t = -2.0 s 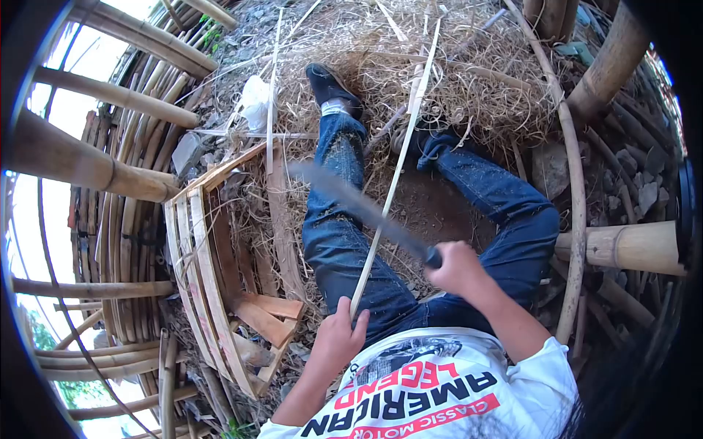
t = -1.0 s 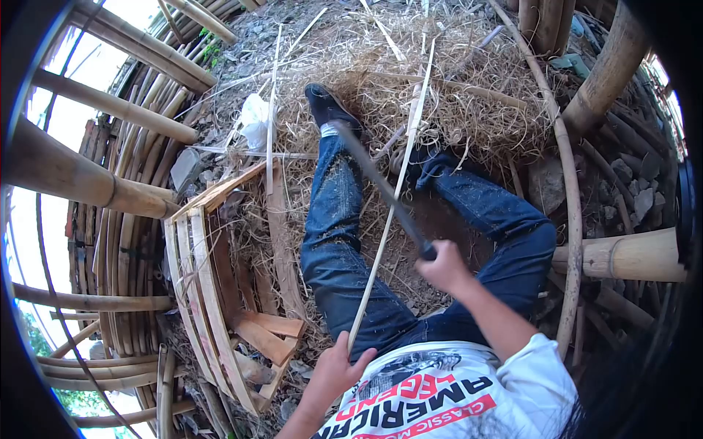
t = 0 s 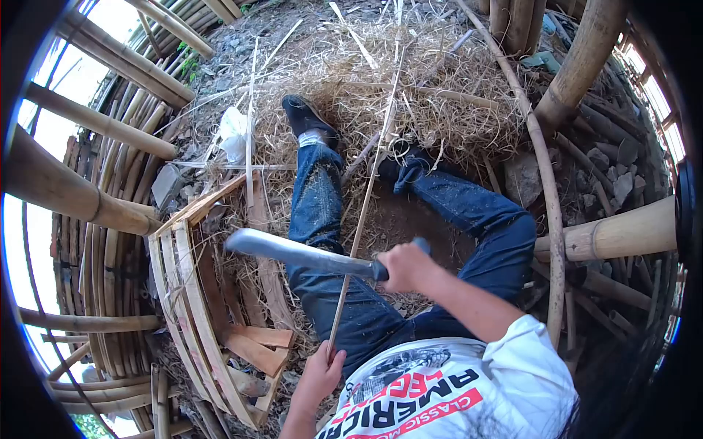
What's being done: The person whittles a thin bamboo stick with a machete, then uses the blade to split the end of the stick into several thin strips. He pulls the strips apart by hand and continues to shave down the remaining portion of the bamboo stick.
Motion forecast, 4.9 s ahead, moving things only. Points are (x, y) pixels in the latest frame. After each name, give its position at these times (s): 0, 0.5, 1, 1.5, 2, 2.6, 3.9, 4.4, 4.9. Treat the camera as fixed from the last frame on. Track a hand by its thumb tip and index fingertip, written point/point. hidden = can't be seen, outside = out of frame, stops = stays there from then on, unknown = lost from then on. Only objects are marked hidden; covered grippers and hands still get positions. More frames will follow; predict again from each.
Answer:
machete with black handle: (324, 261) (385, 157) (320, 265) (361, 201) (332, 250) (380, 180) (322, 261) (320, 291) (356, 243)
long thin bamboo strip: (367, 200) (371, 199) (370, 194) (369, 196) (366, 196) (375, 195) (372, 186) (379, 194) (375, 202)
left hand: (341, 349)/(335, 355) (336, 356)/(326, 360) (353, 349)/(341, 355) (338, 366)/(339, 378) (332, 356)/(338, 371) (342, 357)/(350, 371) (347, 331)/(351, 345) (368, 342)/(364, 351) (368, 342)/(355, 347)
right hand: (387, 277)/(387, 266) (429, 195)/(433, 193) (369, 308)/(371, 300) (423, 219)/(421, 214) (381, 301)/(382, 294) (400, 240)/(407, 244) (387, 297)/(393, 293) (398, 301)/(395, 282) (389, 303)/(405, 304)

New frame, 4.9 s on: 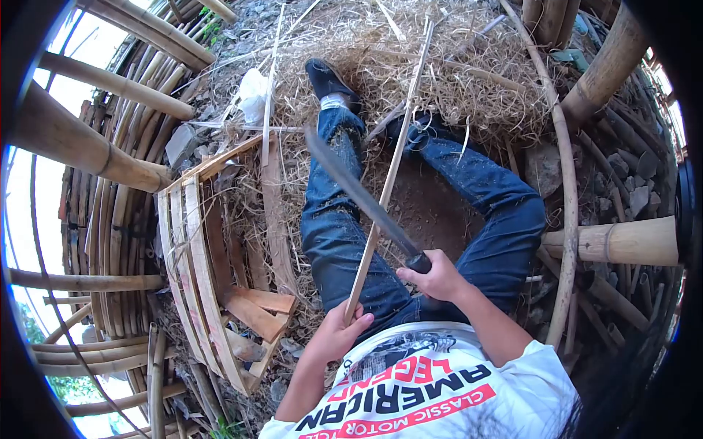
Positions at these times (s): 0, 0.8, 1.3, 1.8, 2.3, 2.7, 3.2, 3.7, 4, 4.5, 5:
machete with black handle: (371, 207) (410, 172) (401, 186) (411, 164) (412, 151) (412, 154) (410, 155) (400, 164) (402, 171) (394, 187) (420, 162)
long thin bamboo strip: (394, 167) (387, 169) (383, 167) (380, 169) (378, 171) (379, 171) (379, 171) (377, 172) (378, 176) (374, 182) (378, 176)
left hand: (372, 313)/(358, 317) (366, 315)/(351, 318) (359, 318)/(343, 314) (354, 320)/(338, 314) (351, 322)/(335, 316) (355, 320)/(336, 314) (357, 319)/(339, 312) (353, 321)/(335, 314) stops
right hand: (399, 273)/(414, 277) (433, 197)/(437, 215) (426, 202)/(432, 217) (428, 184)/(430, 200) (433, 167)/(438, 184) (426, 172)/(431, 191) (430, 171)/(435, 188) (425, 178)/(430, 192) (429, 188)/(432, 201) (415, 209)/(420, 224) (443, 182)/(447, 200)

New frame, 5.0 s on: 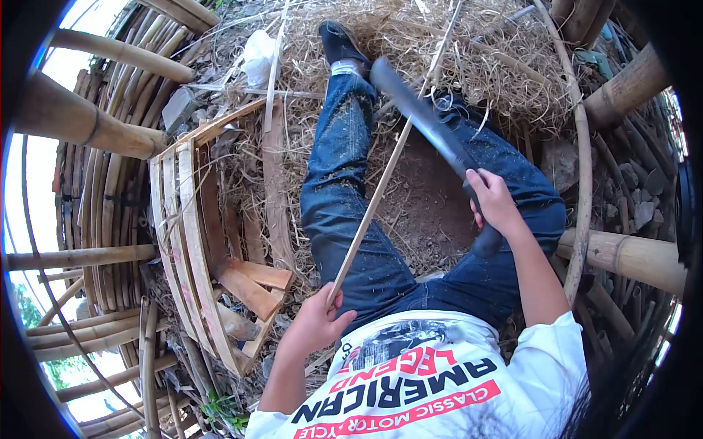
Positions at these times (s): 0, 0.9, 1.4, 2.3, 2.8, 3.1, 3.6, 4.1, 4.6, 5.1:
machete with black handle: (444, 142) (423, 170) (411, 200) (409, 230) (412, 248) (415, 258) (424, 281) (422, 196) (429, 169) (417, 185)
long thin bamboo strip: (398, 151) (398, 153) (401, 155) (401, 179) (387, 219) (388, 226) (399, 237) (385, 150) (387, 126) (394, 123)
left hand: (356, 313)/(338, 305) (361, 313)/(341, 304) (369, 314)/(349, 304) (369, 333)/(349, 325) (357, 362)/(340, 349) (358, 371)/(339, 358) (356, 382)/(337, 366) (320, 309)/(316, 294) (316, 270)/(321, 268) (327, 268)/(332, 264)
right hand: (468, 167)/(468, 186) (460, 202)/(464, 216) (439, 225)/(440, 235) (428, 266)/(430, 268) (431, 285)/(436, 289) (430, 295)/(431, 296) (427, 315)/(426, 314) (438, 245)/(439, 244) (442, 218)/(444, 214) (433, 238)/(435, 233)

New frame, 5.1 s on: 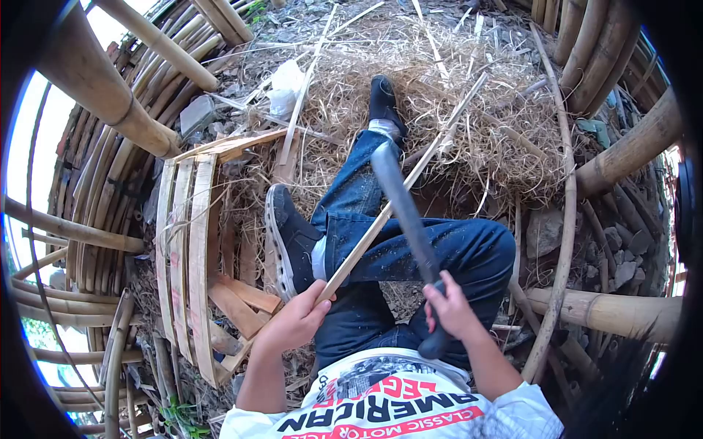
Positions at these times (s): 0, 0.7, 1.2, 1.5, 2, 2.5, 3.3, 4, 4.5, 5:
machete with black handle: (416, 239) (408, 243) (428, 240) (441, 253) (458, 241) (463, 228) (457, 230) (456, 233) (454, 239) (455, 247)
long thin bamboo strip: (408, 184) (417, 184) (426, 187) (438, 194) (442, 195) (433, 195) (434, 191) (435, 195) (434, 197) (436, 205)
left hand: (330, 300)/(334, 297) (342, 303)/(342, 296) (363, 302)/(364, 290) (373, 314)/(375, 295) (381, 331)/(377, 306) (380, 325)/(376, 298) (385, 322)/(380, 295) (386, 323)/(378, 298) (383, 326)/(376, 301) (387, 333)/(379, 308)
right hand: (424, 286)/(426, 282) (419, 291)/(422, 282) (432, 296)/(438, 275) (437, 313)/(446, 285) (484, 286)/(486, 264) (482, 274)/(488, 251) (479, 276)/(487, 255) (476, 282)/(484, 260) (472, 287)/(481, 265) (470, 295)/(481, 272)

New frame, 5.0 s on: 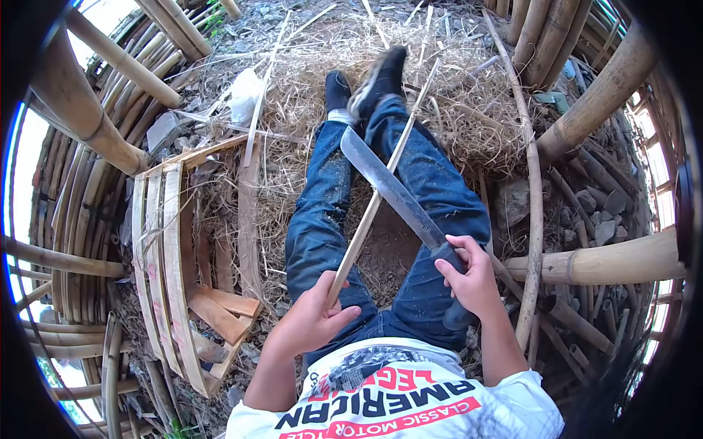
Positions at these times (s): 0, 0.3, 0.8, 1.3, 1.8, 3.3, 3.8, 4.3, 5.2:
machete with black handle: (415, 216) (417, 202) (414, 205) (399, 212) (416, 200) (399, 219) (407, 205) (413, 193) (396, 208)
long thin bamboo strip: (388, 176) (387, 175) (388, 162) (386, 166) (389, 165) (388, 166) (387, 166) (384, 162) (380, 163)
left hand: (359, 307)/(347, 284) (361, 301)/(349, 278) (353, 287)/(342, 266) (354, 283)/(342, 263) (357, 292)/(344, 267) (340, 282)/(329, 261) (336, 279)/(329, 260) (326, 269)/(323, 256) (324, 262)/(320, 250)
right hand: (438, 260)/(446, 238) (436, 243)/(444, 224) (442, 242)/(446, 224) (427, 251)/(430, 228) (436, 242)/(442, 223) (430, 261)/(429, 240) (432, 246)/(434, 224) (430, 234)/(434, 215) (421, 251)/(425, 228)

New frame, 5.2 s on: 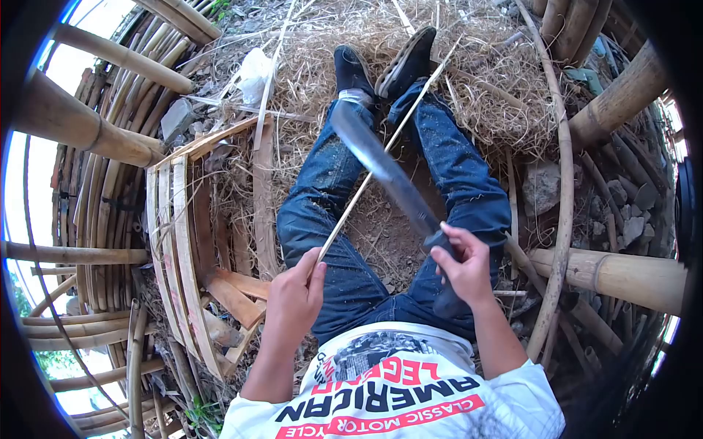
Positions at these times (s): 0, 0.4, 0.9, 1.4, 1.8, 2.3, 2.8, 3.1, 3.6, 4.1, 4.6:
machete with black handle: (408, 199) (418, 185) (408, 204) (411, 204) (396, 216) (401, 217) (412, 210) (411, 211) (397, 227) (379, 240) (382, 239)
long thin bamboo strip: (387, 150) (386, 152) (386, 152) (384, 149) (381, 151) (375, 155) (376, 157) (374, 160) (369, 164) (369, 167) (364, 171)
left hand: (323, 261)/(321, 248) (323, 267)/(324, 255) (320, 265)/(319, 256) (319, 264)/(319, 254) (317, 263)/(318, 252) (317, 265)/(318, 252) (321, 263)/(320, 247) (321, 265)/(320, 249) (317, 264)/(318, 260) (319, 262)/(317, 258) (315, 265)/(312, 263)
right hand: (434, 249)/(440, 222) (440, 236)/(447, 214) (435, 252)/(439, 228) (435, 253)/(439, 229) (432, 267)/(434, 240) (432, 270)/(435, 243) (439, 265)/(444, 239) (438, 270)/(444, 243) (431, 281)/(436, 254) (424, 295)/(425, 266) (418, 297)/(422, 269)

